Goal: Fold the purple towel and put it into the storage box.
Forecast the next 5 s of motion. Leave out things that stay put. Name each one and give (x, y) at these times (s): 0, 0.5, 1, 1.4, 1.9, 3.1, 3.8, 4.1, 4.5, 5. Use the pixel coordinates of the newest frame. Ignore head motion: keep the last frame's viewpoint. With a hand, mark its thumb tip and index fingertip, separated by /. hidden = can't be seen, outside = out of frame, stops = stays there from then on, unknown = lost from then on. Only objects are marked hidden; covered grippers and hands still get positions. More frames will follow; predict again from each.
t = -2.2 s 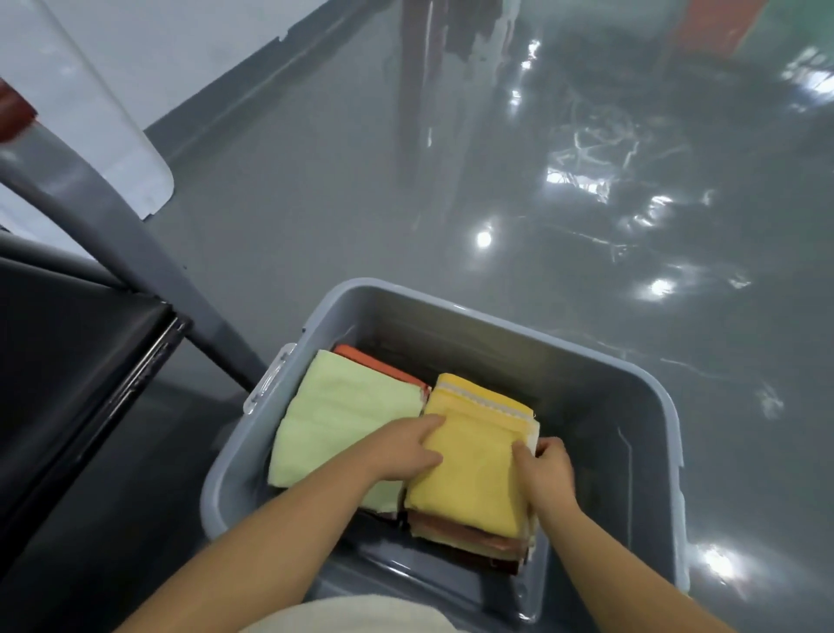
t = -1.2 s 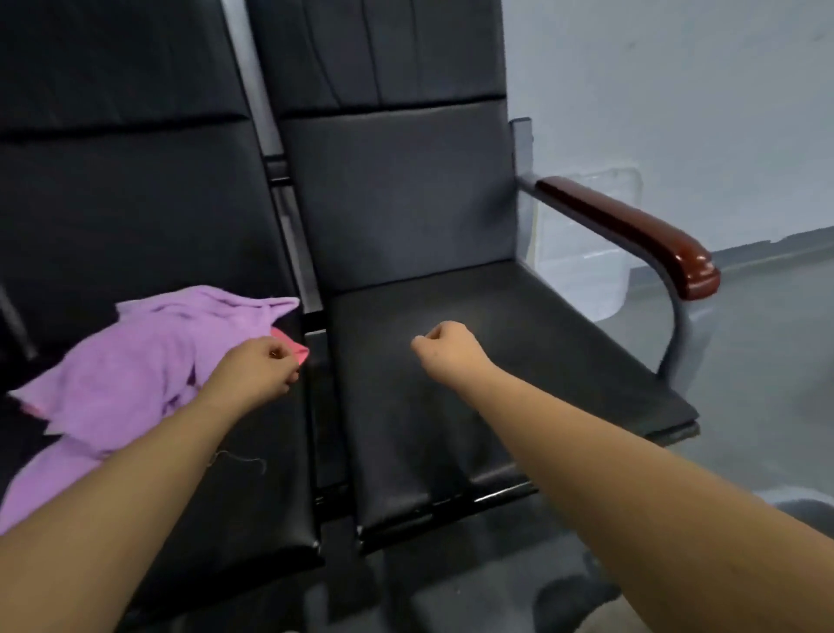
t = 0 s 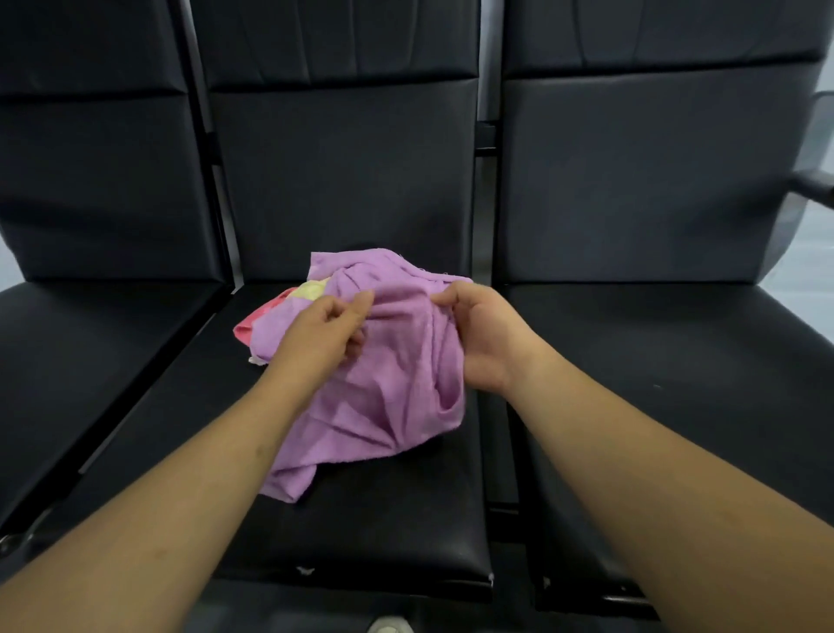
purple towel: (378, 378) (508, 437) (576, 414) (685, 420) (693, 536) (655, 455) (668, 455) (692, 463) outside outside
left hand: (378, 291)/(365, 325) (452, 327)/(447, 331) (532, 259)/(524, 273) (631, 330)/(608, 328) (631, 439)/(585, 410) (629, 412)/(591, 368) (552, 372)/(533, 373) (565, 325)/(576, 324) (653, 27)/(696, 17) outside
right hand: (428, 307)/(397, 303) (514, 319)/(525, 329) (674, 310)/(668, 318) outside (814, 438)/(815, 449) (685, 414)/(696, 388) (789, 432)/(801, 432) (812, 386)/(803, 399) outside outside

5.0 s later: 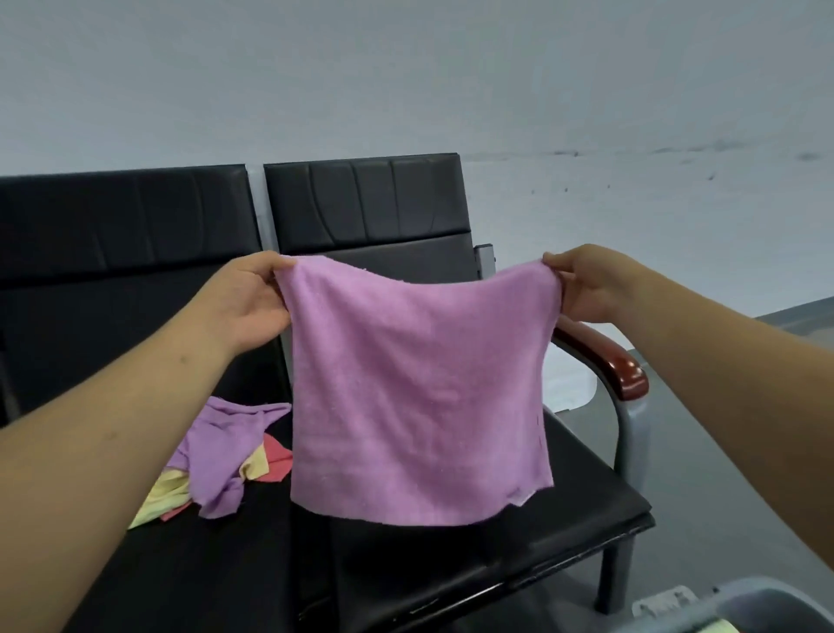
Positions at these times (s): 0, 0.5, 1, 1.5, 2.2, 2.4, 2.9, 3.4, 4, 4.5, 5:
purple towel: (420, 395) (411, 413) (405, 311) (420, 493) (423, 503) (420, 502) (407, 497) (413, 496) (388, 513) (413, 510) (427, 510)
left hand: (301, 267)/(320, 265) (304, 330)/(308, 324) (308, 271)/(304, 266) (303, 499)/(298, 494) (326, 455)/(327, 460) (326, 456)/(324, 463) (339, 498)/(320, 504) (330, 494)/(330, 487) (382, 461)/(383, 457) (360, 484)/(364, 480) (395, 483)/(380, 495)
right hand: (540, 267)/(528, 275) (503, 316)/(509, 308) (514, 261)/(519, 257) (538, 461)/(537, 454) (504, 445)/(501, 449) (508, 444)/(504, 446) (467, 459)/(481, 454) (427, 510)/(426, 486) (406, 460)/(391, 487) (433, 474)/(437, 481) (446, 486)/(460, 495)

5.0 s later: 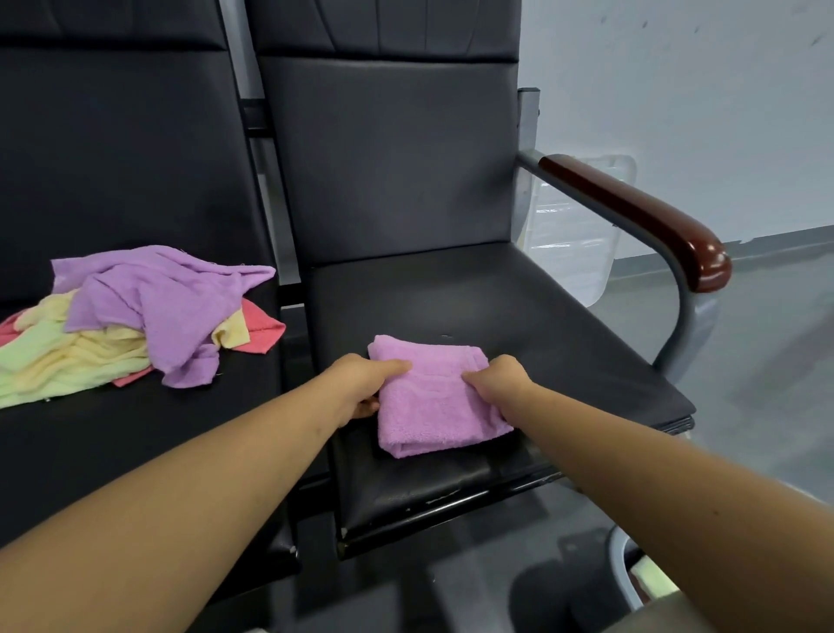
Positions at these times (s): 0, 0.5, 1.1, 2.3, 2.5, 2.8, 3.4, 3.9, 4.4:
purple towel: (437, 395) (457, 339) (669, 452) outside outside outside hidden hidden hidden
purple towel: (162, 300) (162, 300) (162, 300) (162, 300) (162, 300) (162, 300) (162, 300) (154, 301) (123, 298)
left hand: (409, 364)/(388, 377) (462, 306)/(468, 310) (682, 414)/(680, 421) outside (789, 608)/(767, 595) (652, 421)/(651, 418) (214, 346)/(214, 339) (131, 368)/(138, 366) (72, 287)/(154, 315)
right hand: (466, 373)/(479, 383) (487, 309)/(459, 347) (742, 428)/(739, 448) outside outside (777, 482)/(784, 499) (361, 327)/(372, 338) (168, 337)/(190, 345) (143, 316)/(145, 306)

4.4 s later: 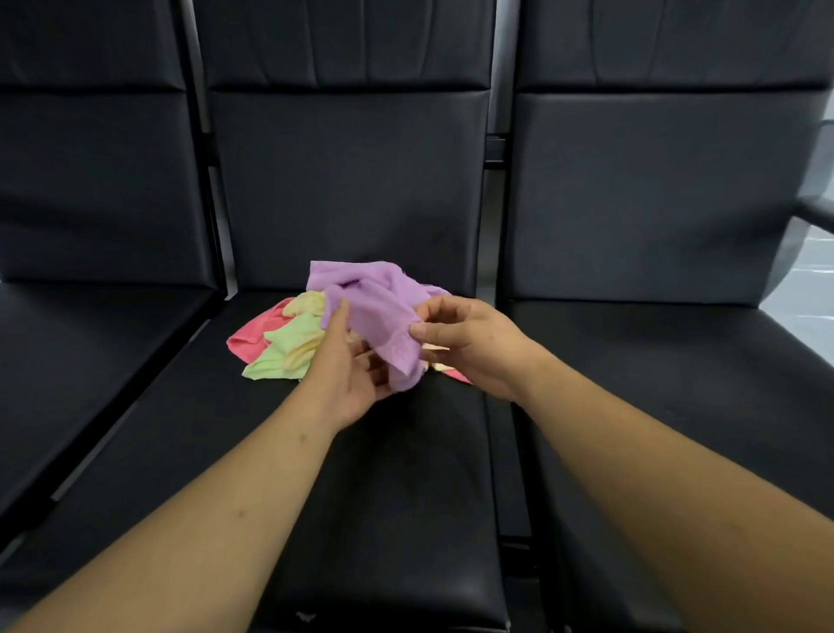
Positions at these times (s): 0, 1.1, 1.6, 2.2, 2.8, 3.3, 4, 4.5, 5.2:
purple towel: (380, 311) (566, 191) (779, 317) outside (614, 356) (638, 408) (675, 433) (711, 441) (651, 457)
left hand: (354, 297)/(399, 330) outside (671, 258)/(622, 260) outside (576, 403)/(529, 369) (631, 355)/(645, 371) (598, 335)/(603, 333) (659, 262)/(718, 277) (575, 307)/(582, 300)
right hand: (410, 336)/(415, 328) outside outside outside (627, 433)/(634, 406) (684, 359)/(620, 393) outside/(795, 366) outside/(796, 338) (823, 434)/(824, 423)

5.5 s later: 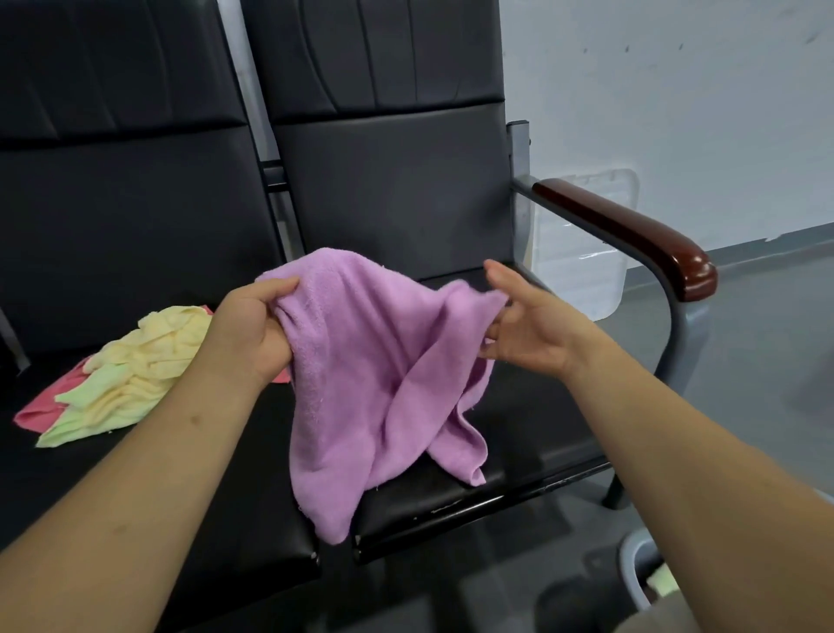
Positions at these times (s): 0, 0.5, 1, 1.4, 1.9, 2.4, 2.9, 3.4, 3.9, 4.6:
purple towel: (380, 378) (400, 336) (434, 270) (445, 309) (458, 189) (443, 346) (450, 421) (437, 401) stops
left hand: (302, 288)/(311, 276) (291, 246)/(285, 237) (281, 162)/(277, 132) (295, 216)/(298, 208) (292, 80)/(290, 77) (307, 306)/(309, 320) (330, 372)/(329, 383) (328, 335)/(333, 342) (343, 352)/(321, 359) (350, 418)/(341, 414)
right hand: (477, 281)/(469, 270) (523, 217)/(513, 220) (597, 149)/(589, 134) (582, 193)/(592, 184) (601, 54)/(605, 47) (572, 302)/(580, 299) (559, 367)/(563, 371) (525, 335)/(526, 341) (524, 342)/(532, 345) (452, 418)/(439, 392)

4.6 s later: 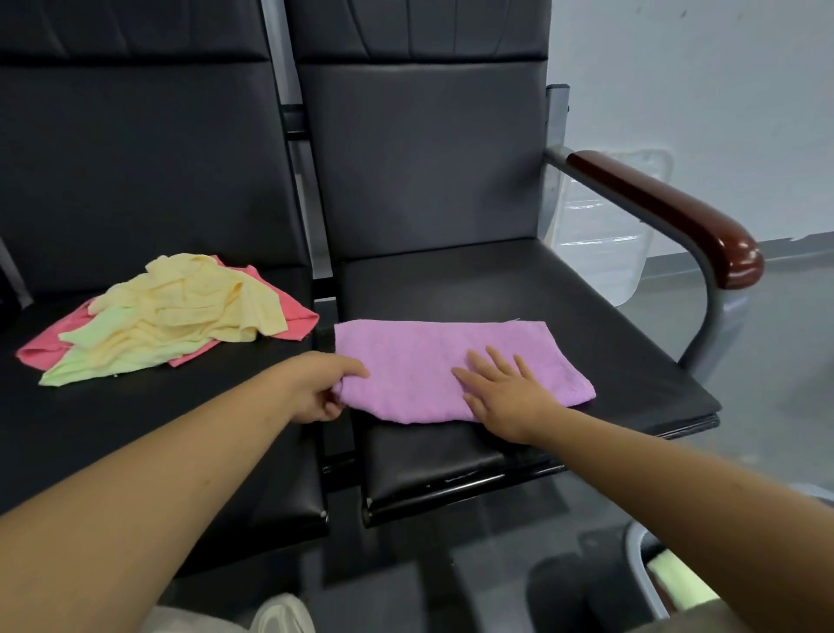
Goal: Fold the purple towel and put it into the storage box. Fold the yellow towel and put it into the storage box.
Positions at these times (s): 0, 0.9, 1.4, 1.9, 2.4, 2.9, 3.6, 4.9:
purple towel: (450, 368) (463, 399) (475, 390) (477, 392) (562, 328) (791, 504) outside hidden
left hand: (364, 381)/(354, 376) (484, 355)/(488, 358) (417, 369)/(398, 379) (476, 343)/(462, 362) (560, 288)/(562, 296) (780, 450)/(783, 439) outside (302, 336)/(303, 340)
right hand: (468, 390)/(455, 363) (474, 344)/(471, 365) (527, 367)/(521, 375) (509, 372)/(504, 381) (612, 286)/(550, 319) outside outside (448, 315)/(459, 339)

